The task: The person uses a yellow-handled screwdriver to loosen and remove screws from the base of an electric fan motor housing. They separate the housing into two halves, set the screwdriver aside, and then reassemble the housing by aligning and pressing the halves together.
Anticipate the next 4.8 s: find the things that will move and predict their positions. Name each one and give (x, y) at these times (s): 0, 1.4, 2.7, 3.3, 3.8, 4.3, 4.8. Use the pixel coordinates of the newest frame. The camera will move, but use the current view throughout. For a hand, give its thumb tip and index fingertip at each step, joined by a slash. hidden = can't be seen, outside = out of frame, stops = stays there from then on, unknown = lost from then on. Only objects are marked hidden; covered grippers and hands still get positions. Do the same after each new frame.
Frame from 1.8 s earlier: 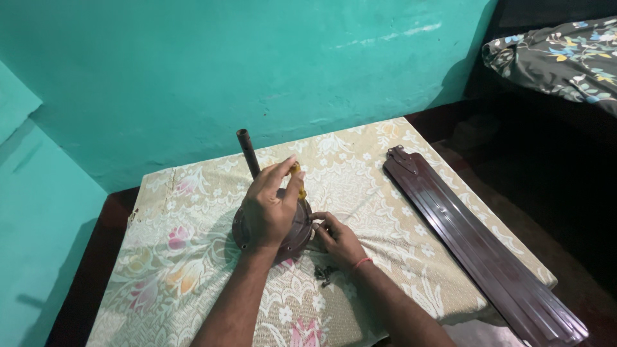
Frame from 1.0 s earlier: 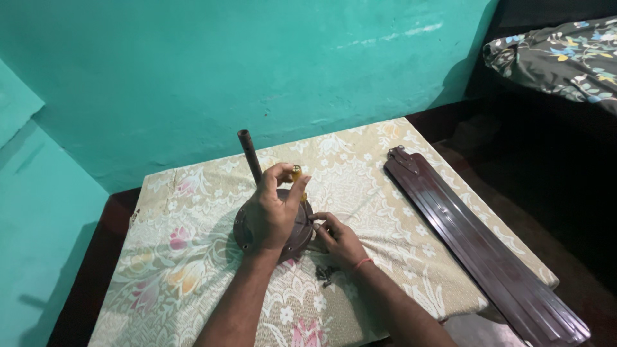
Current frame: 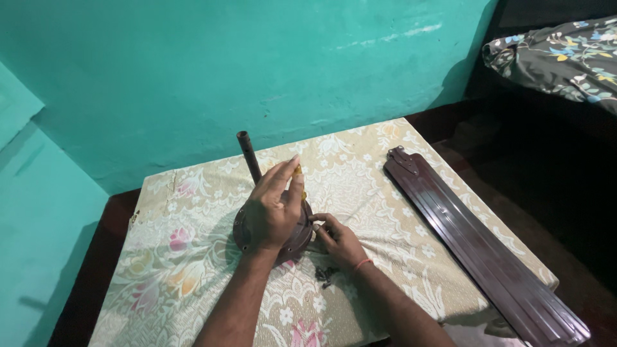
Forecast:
yellow-handled screwdriver: (303, 193) (272, 200) (249, 213) (239, 219) (210, 229) (217, 242) (220, 251)
left hand: (300, 174)/(295, 158) (267, 179)/(259, 167) (242, 193)/(232, 180) (233, 211)/(217, 196) (186, 236)/(163, 230) (196, 254)/(179, 249) (199, 267)/(184, 264)
right hand: (316, 230)/(310, 220) (312, 228)/(310, 220) (325, 242)/(328, 243) (277, 219)/(282, 201) (276, 218)/(286, 215) stops

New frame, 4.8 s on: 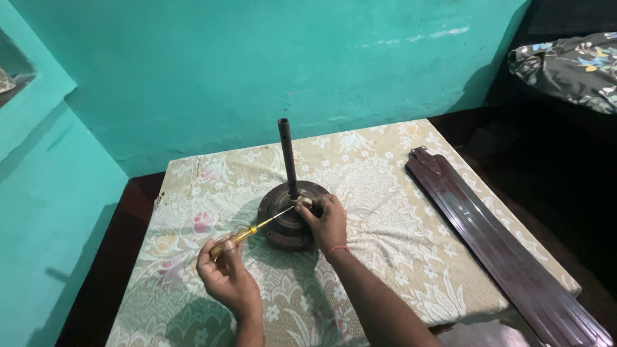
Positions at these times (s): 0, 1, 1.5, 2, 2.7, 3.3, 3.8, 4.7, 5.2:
yellow-handled screwdriver: (249, 232) (257, 241) (263, 246) (269, 246) (266, 249) (266, 246) (268, 248) stops
left hand: (229, 245)/(214, 242) (243, 263)/(228, 260) (255, 270)/(246, 263) (261, 270)/(252, 261) (260, 271)/(251, 262) (260, 271)/(251, 262) (260, 271)/(253, 263) (267, 272)/(259, 263) (268, 272)/(258, 262)

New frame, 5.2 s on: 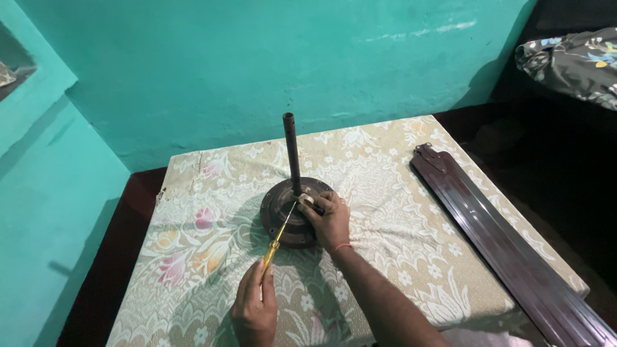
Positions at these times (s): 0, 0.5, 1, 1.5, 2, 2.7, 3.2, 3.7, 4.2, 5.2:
yellow-handled screwdriver: (273, 248) (273, 248) (271, 248) (273, 248) (272, 248) (286, 254) (296, 251) stops
left hand: (269, 271)/(260, 260) (269, 270)/(259, 260) (268, 269)/(253, 262) (269, 270)/(260, 264) (267, 267)/(258, 262) (288, 281)/(271, 263) (301, 279)/(288, 260) (298, 278)/(286, 259) stops

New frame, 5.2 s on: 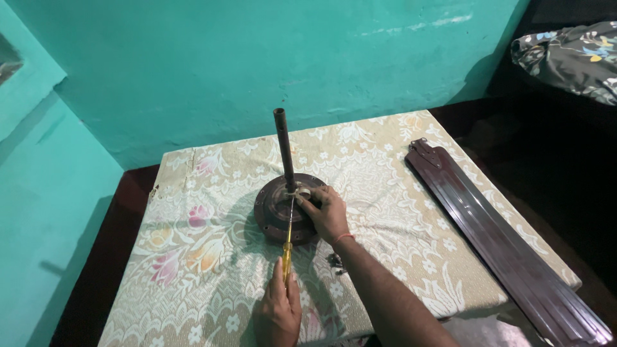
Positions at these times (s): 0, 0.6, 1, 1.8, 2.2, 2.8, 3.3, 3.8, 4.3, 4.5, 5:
yellow-handled screwdriver: (287, 250) (288, 250) (287, 250) (286, 248) (284, 248) stops
left hand: (291, 277)/(277, 258) (293, 277)/(278, 258) (293, 276)/(278, 257) (293, 271)/(279, 256) (290, 269)/(275, 256) (276, 268)/(273, 262) (276, 271)/(264, 264) (278, 269)/(261, 262) (282, 271)/(265, 264) (280, 271)/(272, 267) (282, 271)/(273, 267)

